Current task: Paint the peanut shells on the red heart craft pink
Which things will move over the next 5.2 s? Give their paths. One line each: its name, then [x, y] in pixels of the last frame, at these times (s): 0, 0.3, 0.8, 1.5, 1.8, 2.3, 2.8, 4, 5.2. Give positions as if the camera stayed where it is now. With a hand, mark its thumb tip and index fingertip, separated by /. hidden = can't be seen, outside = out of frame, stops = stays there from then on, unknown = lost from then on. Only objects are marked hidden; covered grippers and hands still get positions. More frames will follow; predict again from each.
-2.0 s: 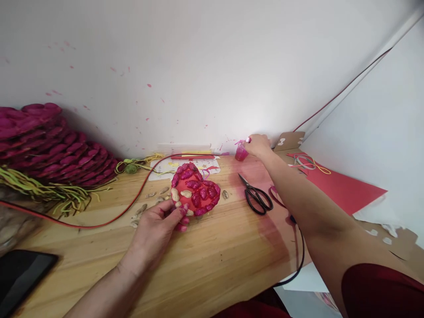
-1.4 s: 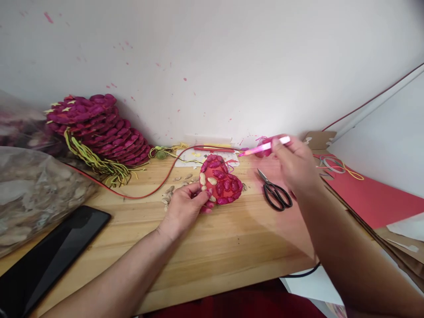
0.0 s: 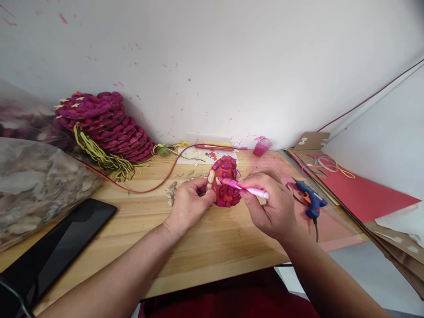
pink and white paintbrush: [242, 187] [239, 191] [238, 193] [237, 191] [235, 192] [230, 199] [226, 198] [232, 203] [241, 190]
right hand: [241, 189]/[238, 188] [237, 193]/[234, 192] [238, 196]/[234, 195] [235, 194]/[233, 194] [234, 195]/[230, 195] [233, 198]/[226, 199] [232, 201]/[224, 204] [237, 205]/[227, 207] [239, 189]/[241, 189]

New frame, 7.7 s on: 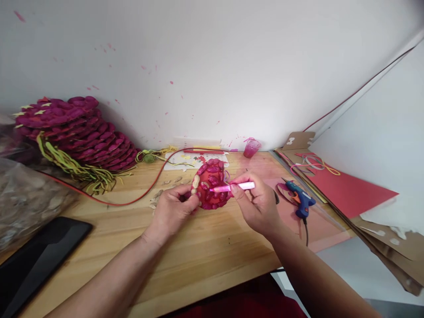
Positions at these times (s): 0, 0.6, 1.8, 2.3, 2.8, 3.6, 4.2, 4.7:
pink and white paintbrush: [233, 187] [261, 139] [246, 165] [231, 176] [233, 177] [223, 195] [228, 195] [225, 195]
right hand: [234, 186]/[233, 187] [259, 135]/[262, 139] [247, 156]/[249, 158] [230, 171]/[233, 173] [233, 174]/[235, 174] [219, 195]/[217, 196] [225, 195]/[223, 195] [223, 196]/[220, 195]

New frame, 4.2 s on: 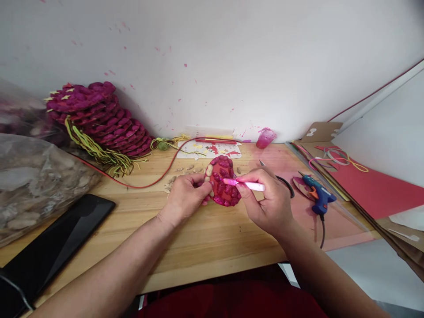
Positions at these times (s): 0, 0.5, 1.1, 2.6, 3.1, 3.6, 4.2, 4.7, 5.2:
red heart craft with peanut shells: [223, 181] [222, 181] [224, 183] [233, 188] [232, 182] [232, 179] [231, 178] [230, 176] [230, 173]
pink and white paintbrush: [242, 184] [239, 184] [244, 183] [259, 178] [256, 180] [256, 184] [255, 180] [255, 184] [259, 181]
left hand: [215, 185]/[214, 191] [214, 185]/[213, 192] [214, 183]/[211, 189] [224, 186]/[216, 192] [223, 182]/[214, 191] [220, 180]/[211, 189] [218, 180]/[210, 190] [216, 180]/[211, 189] [215, 182]/[216, 186]
right hand: [238, 184]/[237, 183] [237, 184]/[234, 184] [244, 183]/[242, 182] [259, 177]/[257, 176] [258, 180]/[255, 178] [258, 181]/[254, 180] [257, 182]/[256, 180] [256, 184]/[255, 183] [258, 181]/[257, 179]

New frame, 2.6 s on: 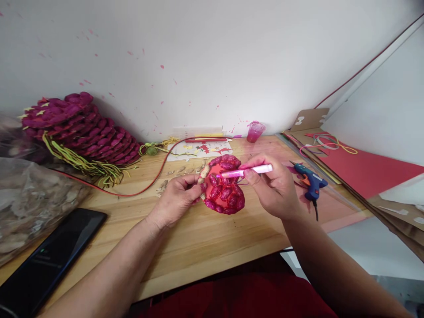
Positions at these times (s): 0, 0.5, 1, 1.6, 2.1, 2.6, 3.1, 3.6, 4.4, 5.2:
red heart craft with peanut shells: [223, 185] [221, 179] [221, 176] [221, 176] [219, 173] stops
left hand: [213, 184]/[207, 191] [211, 181]/[205, 190] [208, 179]/[202, 189] [207, 179]/[201, 189] [205, 179]/[202, 189] [205, 181]/[207, 184] [206, 182]/[208, 185] [206, 182]/[209, 185] [206, 181]/[208, 185] [204, 182]/[209, 181]

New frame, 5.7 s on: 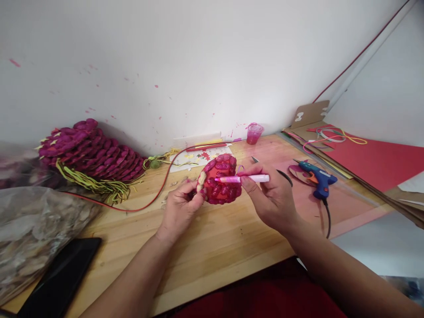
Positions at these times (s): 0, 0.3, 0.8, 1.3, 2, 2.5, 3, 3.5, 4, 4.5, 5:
red heart craft with peanut shells: [220, 179] [219, 180] [216, 176] [212, 178] [212, 179] [212, 178] [210, 176] [210, 177] [206, 177] [206, 174] [205, 172]
pink and white paintbrush: [242, 179] [238, 178] [240, 181] [245, 170] [260, 122] [256, 124] [255, 106] [205, 149] [204, 154] [210, 152] [213, 164]
left hand: [208, 189]/[208, 192] [206, 189]/[208, 194] [203, 186]/[200, 195] [204, 185]/[203, 190] [210, 188]/[205, 187] [209, 187]/[205, 188] [204, 183]/[205, 185] [200, 181]/[201, 182] [200, 184]/[198, 183] [198, 179]/[202, 181] [198, 180]/[201, 178]
right hand: [242, 178]/[240, 178] [241, 178]/[238, 176] [239, 180]/[237, 178] [246, 168]/[244, 166] [258, 122]/[259, 125] [252, 126]/[256, 128] [257, 97]/[254, 104] [195, 137]/[208, 143] [200, 147]/[205, 149] [207, 147]/[212, 150] [212, 162]/[213, 161]

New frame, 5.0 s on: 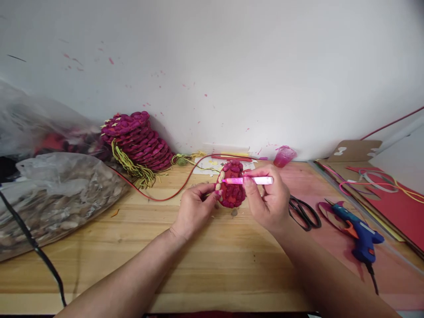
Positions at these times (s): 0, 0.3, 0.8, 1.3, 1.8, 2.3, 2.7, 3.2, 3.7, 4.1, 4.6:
pink and white paintbrush: [247, 180] [250, 182] [250, 183] [245, 189] [245, 189] [243, 189] [241, 190] [241, 188] [239, 187] [241, 186] [244, 185]
right hand: [246, 179]/[247, 178] [246, 181]/[249, 180] [245, 181]/[248, 180] [240, 188]/[242, 187] [239, 191]/[239, 189] [241, 190]/[239, 188] [237, 192]/[234, 191] [238, 190]/[236, 189] [237, 189]/[236, 187] [239, 187]/[238, 186] [238, 186]/[238, 180]

